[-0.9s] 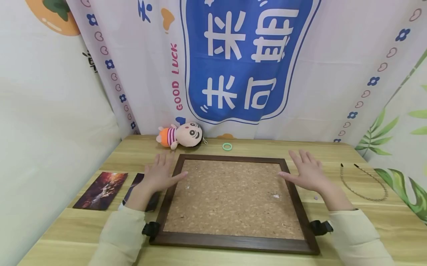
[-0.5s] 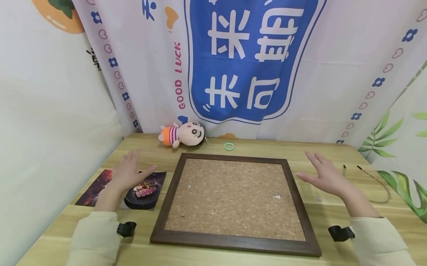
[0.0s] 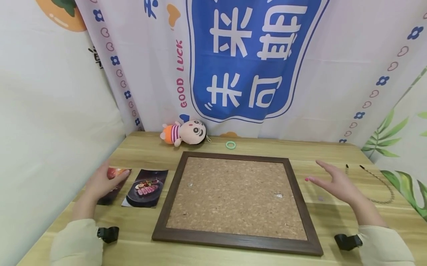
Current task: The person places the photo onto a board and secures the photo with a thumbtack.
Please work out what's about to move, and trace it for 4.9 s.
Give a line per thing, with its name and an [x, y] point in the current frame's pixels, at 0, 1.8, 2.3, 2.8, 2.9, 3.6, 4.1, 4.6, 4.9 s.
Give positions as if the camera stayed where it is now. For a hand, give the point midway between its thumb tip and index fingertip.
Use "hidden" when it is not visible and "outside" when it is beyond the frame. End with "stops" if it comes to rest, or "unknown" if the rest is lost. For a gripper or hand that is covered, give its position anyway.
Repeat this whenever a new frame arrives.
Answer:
autumn forest stream photo: [113, 185] [110, 189] [113, 177] [116, 167] [124, 162] [179, 152] [217, 157] [251, 167] [265, 171]
pale blue thumbtack: [320, 199] hidden [316, 181] [309, 171] [307, 167] [291, 151] [280, 145] [279, 144] [276, 147]
left hand: [116, 163] [93, 186] unknown
right hand: [307, 169] [312, 192] [312, 180] [303, 170] [301, 167] [284, 152] [273, 146] [272, 144] [269, 147]

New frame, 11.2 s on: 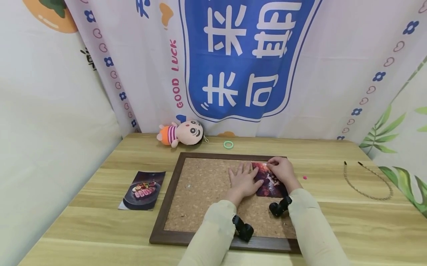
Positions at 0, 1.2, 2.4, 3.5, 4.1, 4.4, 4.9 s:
steak dish photo: [143, 191] [143, 191] [143, 191] [143, 188] [142, 180] [144, 170] [169, 160]
pink thumbtack: [304, 177] [304, 177] [304, 177] [304, 176] [307, 171] [309, 163] [291, 147]
right hand: [261, 164] [273, 149] [299, 172] [298, 174] [302, 171] [303, 163] [284, 146]

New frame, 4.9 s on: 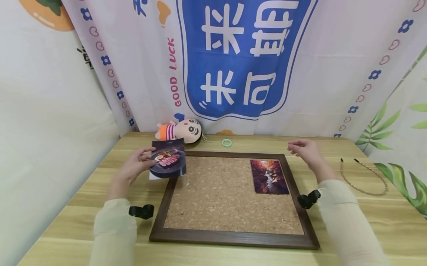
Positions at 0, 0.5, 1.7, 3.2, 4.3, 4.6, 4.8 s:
steak dish photo: [168, 159] [195, 165] [197, 173] stops
pink thumbtack: [289, 145] [251, 141] [206, 163] [205, 165] [198, 158] stops
left hand: [151, 155] [178, 160] [182, 167] [182, 168] unknown
right hand: [282, 144] [244, 142] [202, 162] [200, 165] [193, 158] stops

